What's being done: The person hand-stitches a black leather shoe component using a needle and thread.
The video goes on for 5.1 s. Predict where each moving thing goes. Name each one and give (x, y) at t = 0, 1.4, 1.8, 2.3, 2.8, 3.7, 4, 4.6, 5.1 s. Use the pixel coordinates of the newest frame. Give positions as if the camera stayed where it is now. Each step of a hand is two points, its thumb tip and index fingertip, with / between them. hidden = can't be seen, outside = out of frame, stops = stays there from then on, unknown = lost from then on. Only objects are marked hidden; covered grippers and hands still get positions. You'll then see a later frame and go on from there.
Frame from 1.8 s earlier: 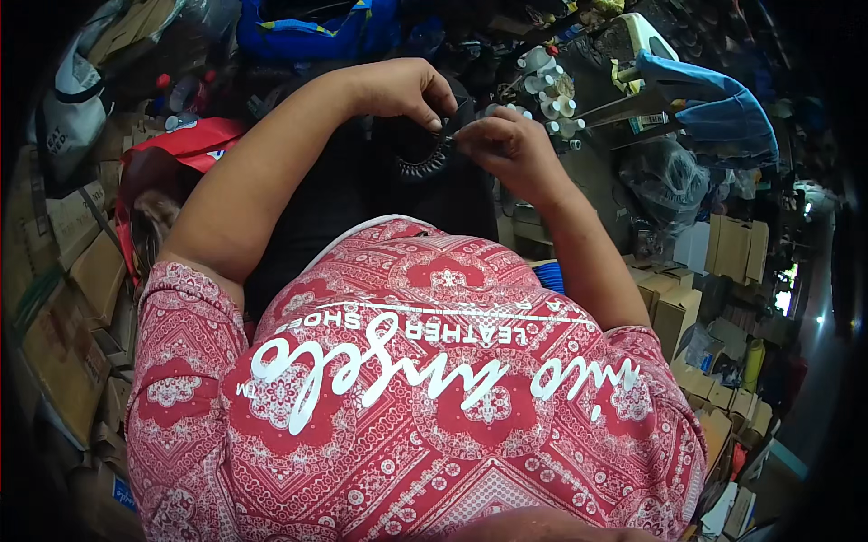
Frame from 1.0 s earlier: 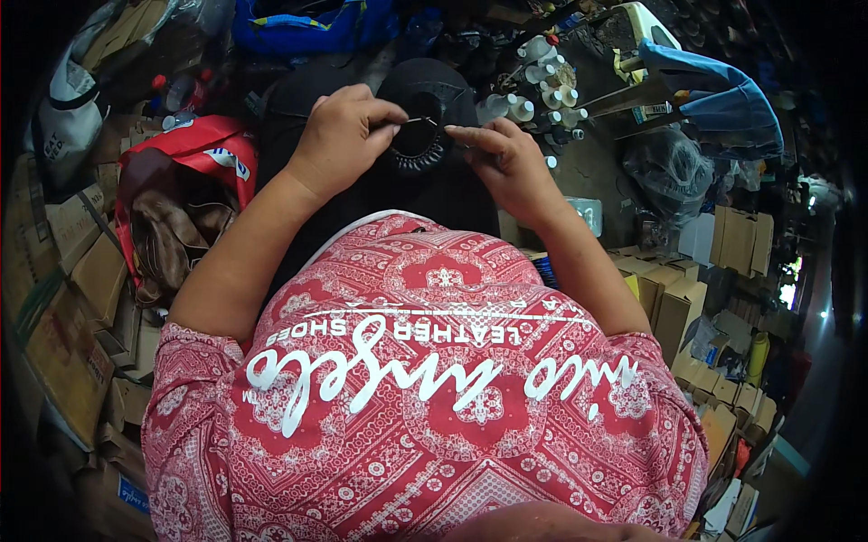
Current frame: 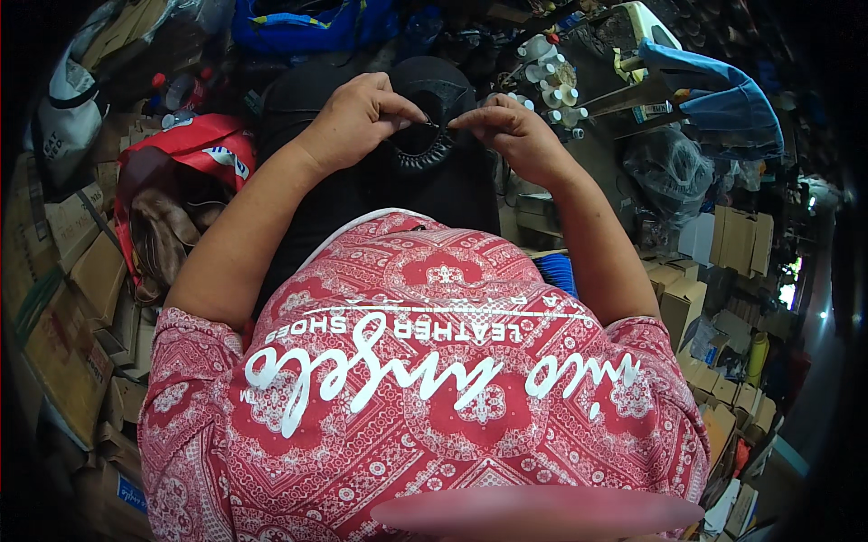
black stitching thread: hidden (327, 69) (306, 106) (303, 108) (388, 110) (400, 112) hidden hidden hidden
metal sewing needle: (443, 127) (419, 121) (405, 112) (383, 98) (354, 81) hidden hidden hidden hidden
metal sewing needle: (431, 125) (460, 123) (474, 124) hidden hidden hidden (448, 111) (443, 120) hidden
left hand: (401, 122)/(420, 116) (408, 126)/(401, 122) (417, 125)/(417, 120) (410, 127)/(410, 120) (326, 73)/(329, 80) (248, 90)/(255, 56) (427, 113)/(426, 90) (431, 117)/(441, 107) (426, 127)/(444, 116)
right hand: (478, 137)/(455, 126) (470, 129)/(475, 127) (506, 139)/(504, 143) (462, 130)/(458, 124) (520, 63)/(510, 76) (582, 170)/(567, 151) (480, 109)/(469, 104) (466, 129)/(457, 120) (473, 130)/(458, 125)

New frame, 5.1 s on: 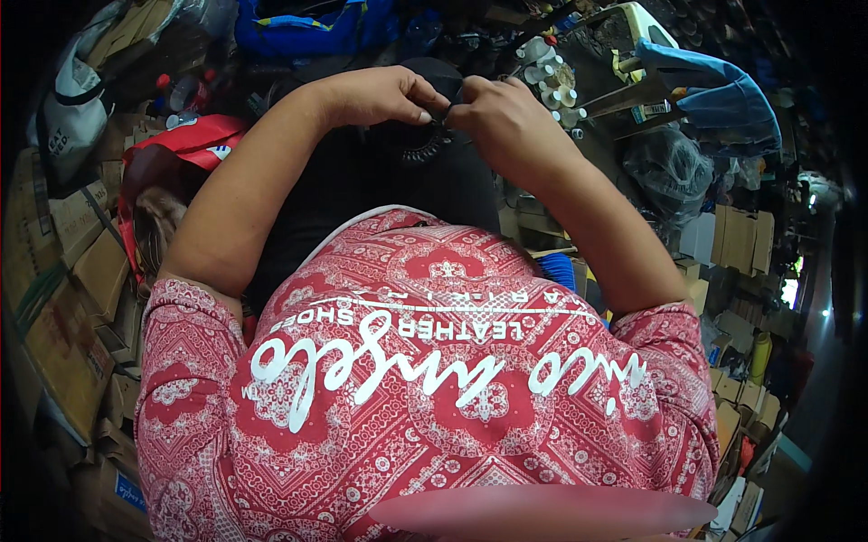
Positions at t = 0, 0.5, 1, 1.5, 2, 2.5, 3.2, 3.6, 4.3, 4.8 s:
black stitching thread: hidden (457, 108) (404, 102) (447, 117) (280, 114) (346, 110) (470, 119) (463, 105) (458, 105) hidden
left hand: (425, 125)/(444, 115) (403, 106)/(408, 81) (359, 76)/(357, 75) (346, 37)/(360, 62) (396, 166)/(406, 135) (416, 108)/(425, 89) (452, 117)/(445, 112) (433, 114)/(448, 106) (430, 117)/(453, 110) (431, 119)/(452, 114)
right hand: (472, 128)/(457, 123) (471, 113)/(459, 114) (528, 56)/(502, 61) (531, 84)/(526, 107) (423, 88)/(430, 70) (448, 105)/(468, 91) (496, 161)/(511, 181) (479, 147)/(469, 133) stops

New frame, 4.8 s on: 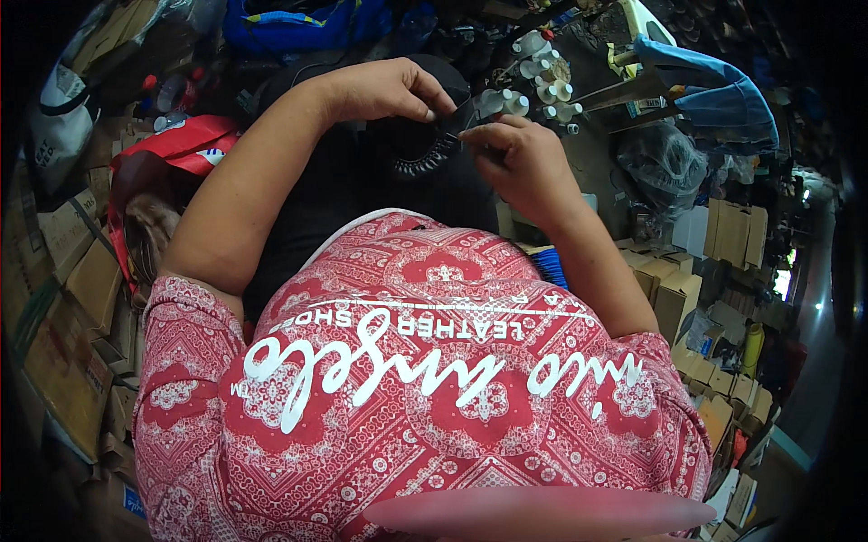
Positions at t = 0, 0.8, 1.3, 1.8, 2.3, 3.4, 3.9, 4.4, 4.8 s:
black stitching thread: hidden hidden hidden (292, 89) (292, 88) (296, 82) (306, 83) (316, 83) (328, 83)
metal sewing needle: hidden hidden hidden (425, 126) (428, 126) (432, 128) (445, 128) (458, 129) (475, 132)
metal sewing needle: (454, 137) (449, 133) (450, 131) (441, 126) (445, 130) (446, 131) (433, 128) (420, 126) hidden
left hand: (430, 120)/(452, 115) (436, 124)/(450, 114) (439, 125)/(454, 113) (382, 131)/(413, 122) (396, 123)/(415, 116) (401, 134)/(424, 127) (431, 132)/(432, 121) (402, 128)/(401, 124) (421, 129)/(422, 121)
right hand: (478, 155)/(466, 140) (467, 147)/(456, 134) (468, 148)/(455, 135) (466, 156)/(454, 136) (484, 146)/(456, 130) (472, 148)/(453, 131) (459, 143)/(450, 130) (475, 133)/(476, 134) (509, 102)/(504, 105)

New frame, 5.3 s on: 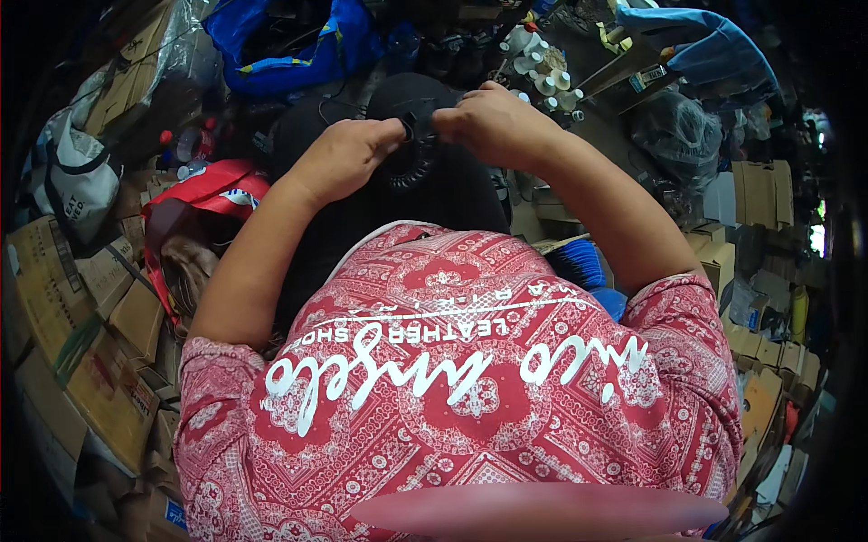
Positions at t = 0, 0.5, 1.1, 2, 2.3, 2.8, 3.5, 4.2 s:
black leather shoe upper: (414, 146) (388, 178) (388, 178) (406, 149) (407, 149) (408, 153) (407, 138) (407, 138)
black stitching thread: (321, 108) (371, 117) (429, 132) hidden hidden hidden (479, 96) (426, 127)
metal sewing needle: hidden hidden (640, 161) (442, 131) (442, 136) hidden hidden hidden
left hand: (391, 147)/(393, 141) (393, 119)/(415, 141) (134, 194)/(126, 189) (429, 131)/(429, 122) (423, 137)/(436, 128) (416, 139)/(436, 122) (382, 144)/(377, 124) (316, 78)/(329, 102)
right hand: (455, 138)/(456, 134) (436, 48)/(415, 67) (638, 171)/(634, 157) (465, 133)/(453, 127) (465, 146)/(455, 136) (456, 136)/(442, 135) (493, 69)/(470, 79) (517, 80)/(516, 107)

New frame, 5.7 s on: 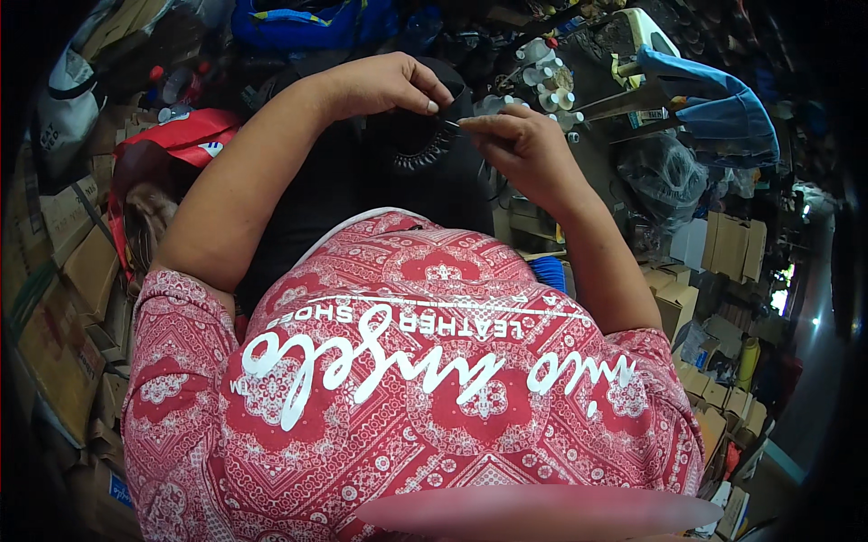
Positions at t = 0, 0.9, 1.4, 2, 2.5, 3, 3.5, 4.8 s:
black stitching thread: (481, 176) (501, 171) (510, 169) (504, 177) (498, 183) (306, 93) (309, 90) (315, 92)
metal sewing needle: hidden hidden hidden hidden (436, 127) (435, 126) (423, 125) (473, 127)
left hand: (435, 111)/(446, 105) (448, 117)/(456, 112) (446, 120)/(456, 113) (386, 113)/(415, 99) (407, 125)/(423, 116) (408, 128)/(424, 119) (407, 131)/(423, 119) (414, 128)/(417, 119)
right hand: (481, 145)/(467, 126) (478, 141)/(467, 125) (486, 137)/(467, 127) (471, 153)/(460, 137) (488, 149)/(459, 129) (490, 144)/(458, 129) (470, 143)/(455, 124) (500, 156)/(497, 159)

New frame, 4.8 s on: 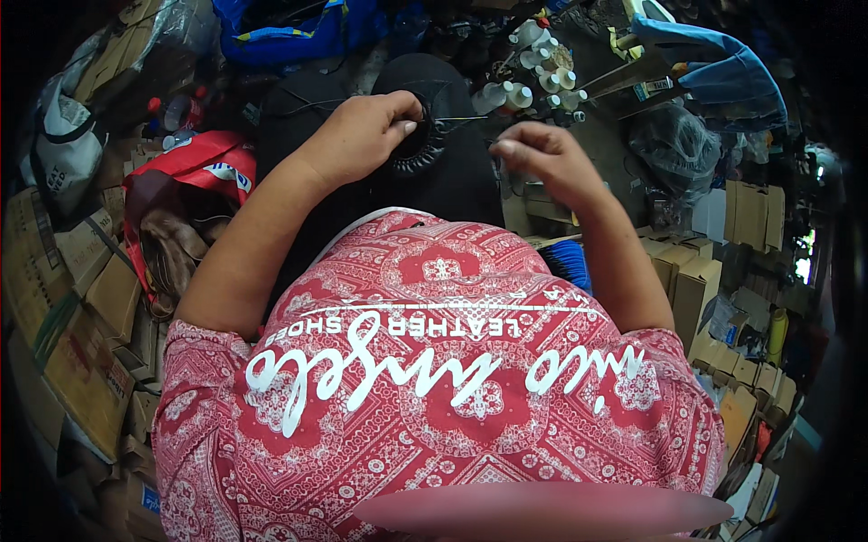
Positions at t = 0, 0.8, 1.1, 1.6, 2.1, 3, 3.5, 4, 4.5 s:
black leather shoe upper: (423, 131) (420, 133) (404, 128) (404, 128) (404, 128) (403, 126) (405, 129) (416, 132) (400, 130)
black stitching thread: (305, 104) (308, 101) (386, 117) (390, 121) (434, 132) hidden hidden hidden hidden
metal sewing needle: (467, 118) (500, 112) (511, 111) hidden hidden hidden hidden hidden hidden
left hand: (408, 126)/(410, 117) (405, 126)/(405, 118) (300, 136)/(298, 135) (351, 148)/(349, 152) (129, 165)/(122, 156) (427, 102)/(426, 99) (423, 110)/(439, 98) (422, 117)/(446, 106) (417, 105)/(430, 92)
right hand: (498, 144)/(496, 147) (467, 120)/(462, 117) (528, 114)/(527, 113) (465, 105)/(467, 112) (642, 173)/(641, 165) (459, 98)/(449, 93) (464, 121)/(450, 111) (465, 103)/(453, 103) (450, 110)/(441, 104)

